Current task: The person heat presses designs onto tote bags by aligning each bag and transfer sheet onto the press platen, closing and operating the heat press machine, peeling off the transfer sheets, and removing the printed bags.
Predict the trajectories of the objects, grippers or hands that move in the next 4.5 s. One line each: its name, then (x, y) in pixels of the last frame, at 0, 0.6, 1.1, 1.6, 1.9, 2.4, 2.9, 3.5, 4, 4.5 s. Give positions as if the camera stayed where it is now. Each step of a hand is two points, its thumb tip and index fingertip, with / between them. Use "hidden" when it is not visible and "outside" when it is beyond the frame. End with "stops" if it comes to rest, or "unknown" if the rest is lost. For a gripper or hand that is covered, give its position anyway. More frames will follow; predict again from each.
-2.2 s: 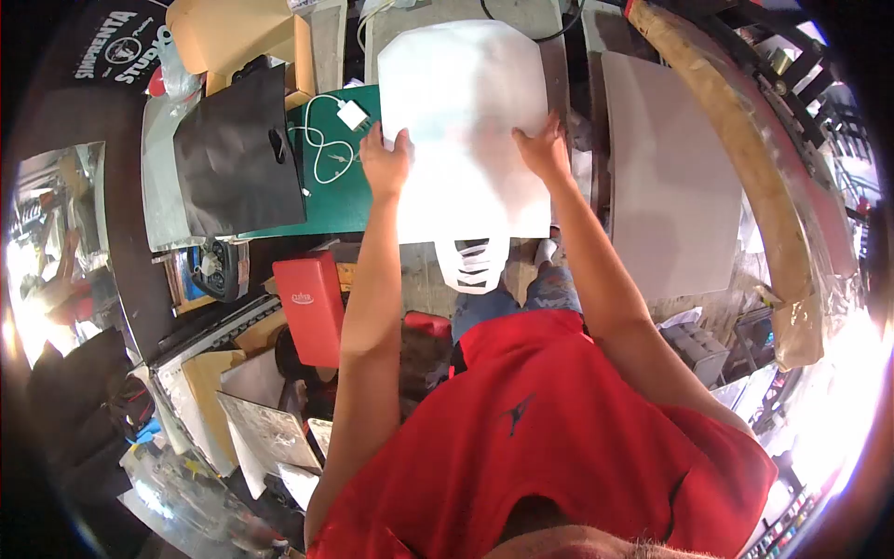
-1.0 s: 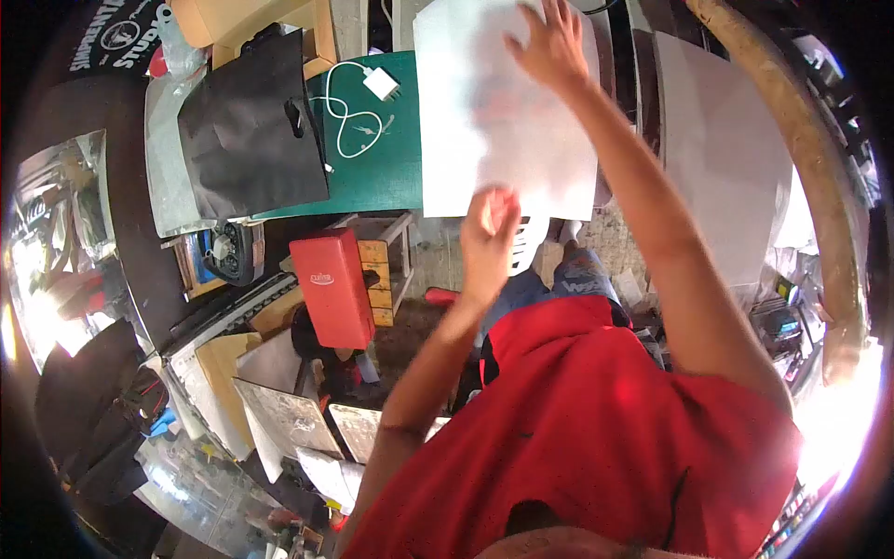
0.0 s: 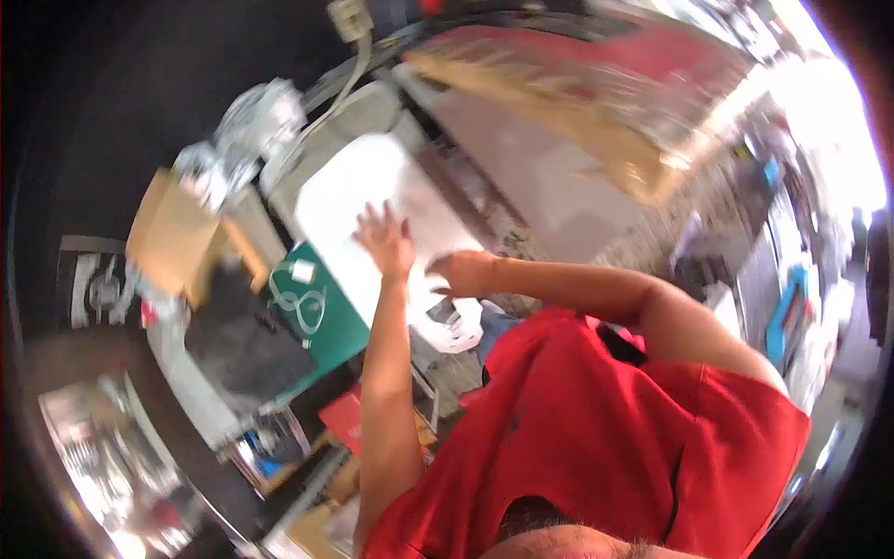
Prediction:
white tote bag: hidden (667, 81) (667, 81) (685, 71) (705, 87) (647, 126) (592, 167) (584, 162) stops
left hand: (406, 220)/(385, 198) (420, 217)/(390, 199) (636, 189)/(630, 183) (709, 102)/(706, 110) (714, 112)/(710, 112) (651, 173)/(657, 169) (632, 259)/(631, 255) (562, 216)/(549, 223) stops
right hand: (435, 293)/(436, 273) (696, 150)/(697, 149) (674, 133)/(673, 110) (710, 97)/(706, 95) (733, 135)/(727, 137) (693, 150)/(678, 146) (629, 156)/(621, 142) (636, 152)/(635, 143) stops

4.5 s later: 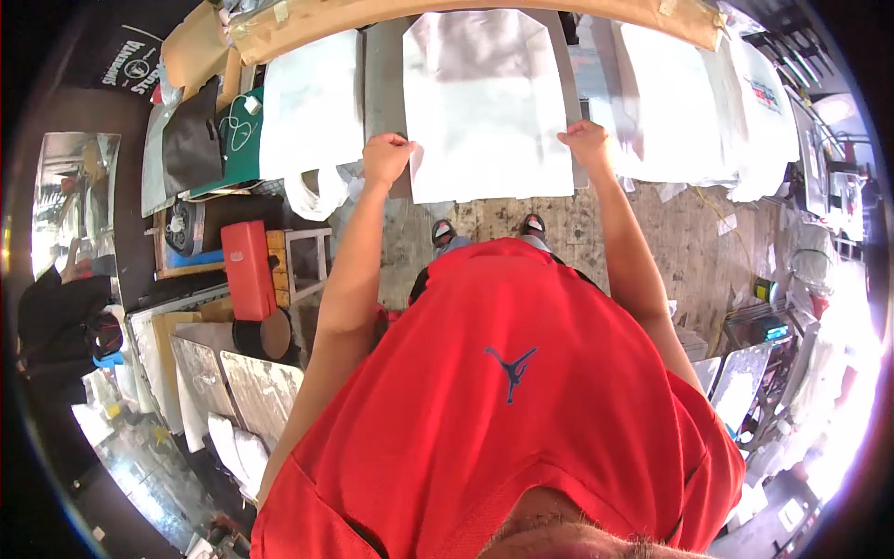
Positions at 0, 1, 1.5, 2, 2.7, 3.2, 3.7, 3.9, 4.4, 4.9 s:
white tote bag: (487, 106) (487, 108) (487, 108) (483, 119) (490, 188) stops
red heat press lid with handle: (349, 11) (349, 11) (349, 11) (349, 11) (349, 11) (404, 17) (472, 33) (449, 74) (504, 37) (533, 35)
left hand: (415, 139)/(407, 142) (412, 136)/(404, 143) (410, 139)/(401, 139) (475, 152)/(465, 74) (467, 150)/(460, 73) unknown
right hand: (557, 133)/(567, 132) (558, 133)/(568, 131) (559, 133)/(573, 127) (470, 110)/(478, 71) (511, 175)/(529, 125) unknown

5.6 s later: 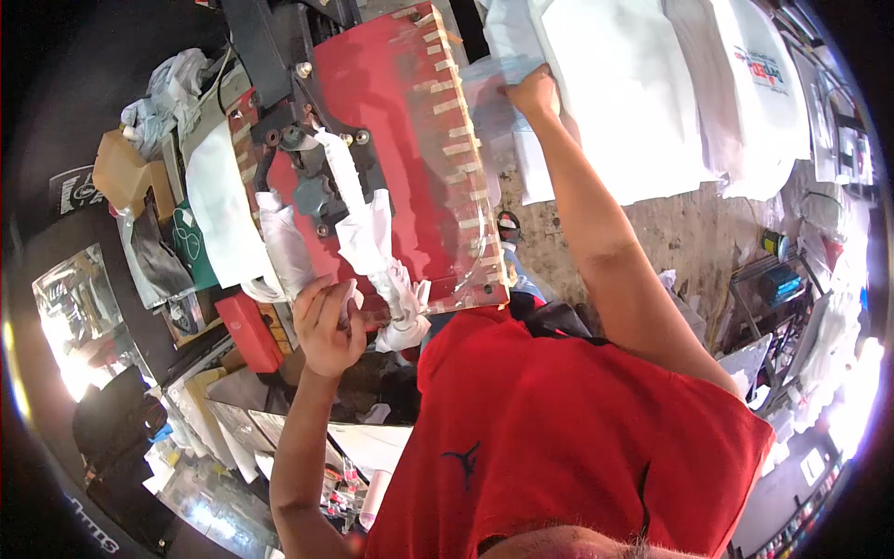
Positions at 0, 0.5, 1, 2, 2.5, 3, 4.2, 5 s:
red heat press lid with handle: (370, 168) (351, 188) (305, 297) (211, 333) stops
clear transfer sheet with logo: (500, 81) (501, 85) (571, 184) (477, 310) (475, 306) (416, 416) (383, 273) (357, 222)
left hand: (350, 302)/(347, 278) (345, 306)/(342, 288) (325, 341)/(328, 338) (337, 318)/(341, 316) (333, 319)/(339, 317) (393, 405)/(378, 375) (325, 291)/(326, 280) (311, 259)/(298, 251)
right hand: (499, 85)/(543, 70) (502, 83)/(521, 71) (598, 201)/(636, 173) (482, 294)/(486, 286) (493, 290)/(496, 282) (447, 440)/(399, 403) (457, 259)/(442, 250) (422, 199)/(419, 187)

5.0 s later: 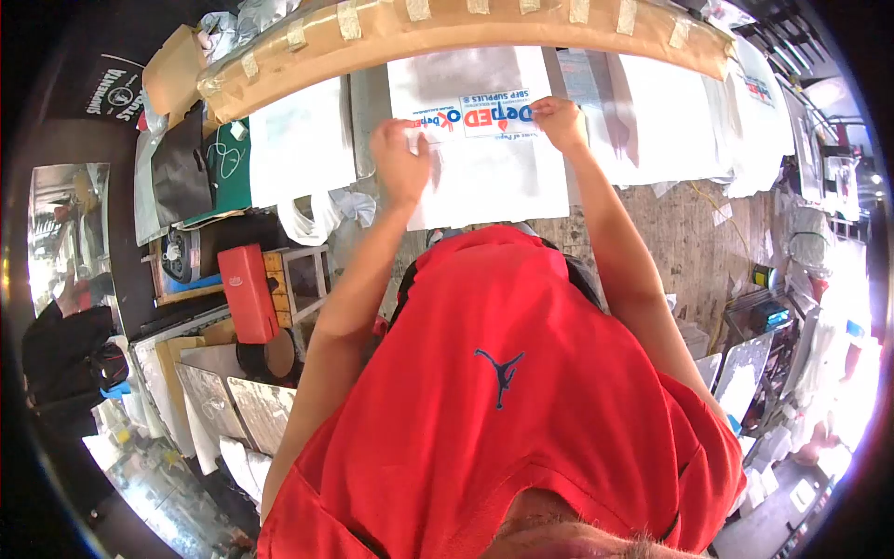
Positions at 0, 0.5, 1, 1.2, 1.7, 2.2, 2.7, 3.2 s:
left hand: (423, 135)/(415, 122) (494, 166)/(479, 130) (491, 163)/(477, 129) (491, 164)/(474, 132) stops
right hand: (534, 112)/(531, 104) (535, 114)/(531, 107) (498, 173)/(529, 134) (498, 175)/(531, 136) unknown

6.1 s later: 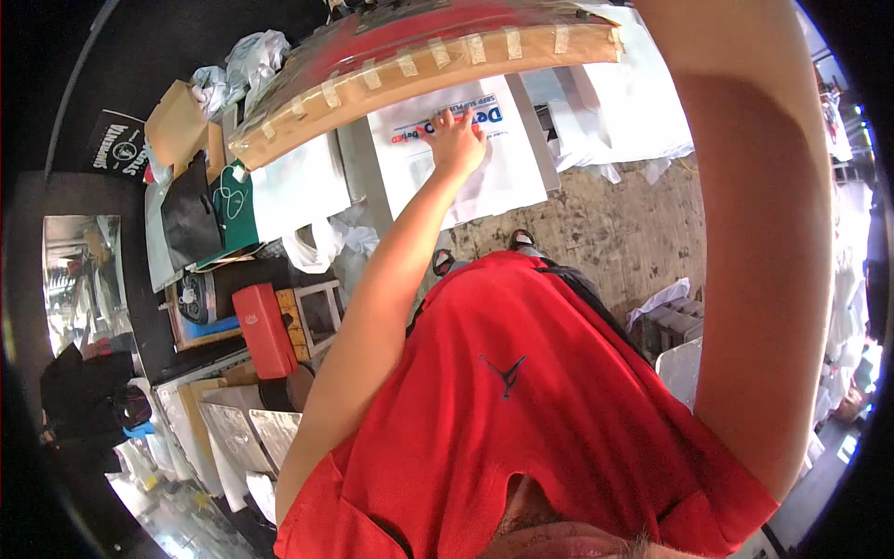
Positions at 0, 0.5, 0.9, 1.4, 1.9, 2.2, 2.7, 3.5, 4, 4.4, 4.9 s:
red heat press lid with handle: hidden hidden hidden (429, 60) (463, 63) (472, 88) (467, 103) (438, 89) (441, 98) stops

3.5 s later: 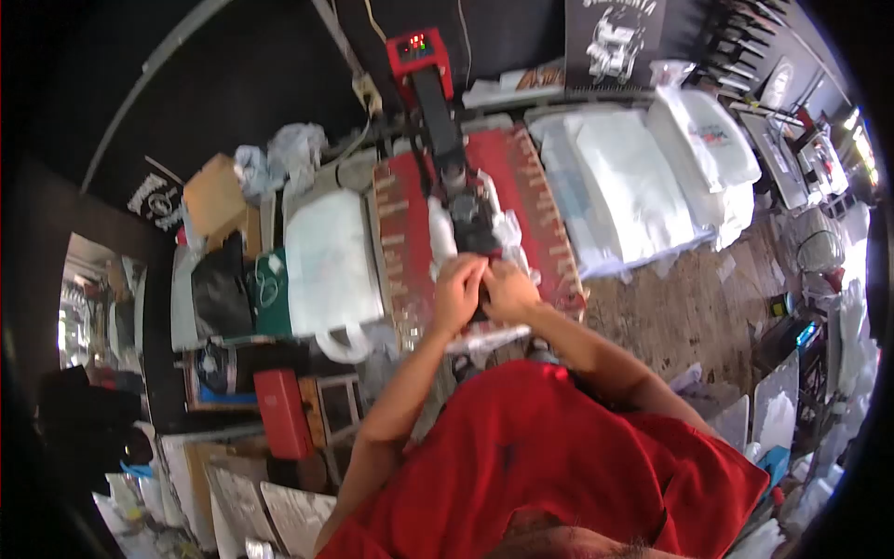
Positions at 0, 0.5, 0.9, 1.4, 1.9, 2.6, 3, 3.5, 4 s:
left hand: (483, 265)/(483, 258) (481, 269)/(479, 260) (479, 269)/(479, 259) (479, 268)/(479, 261) (479, 267)/(478, 261) (475, 268)/(475, 266) stops

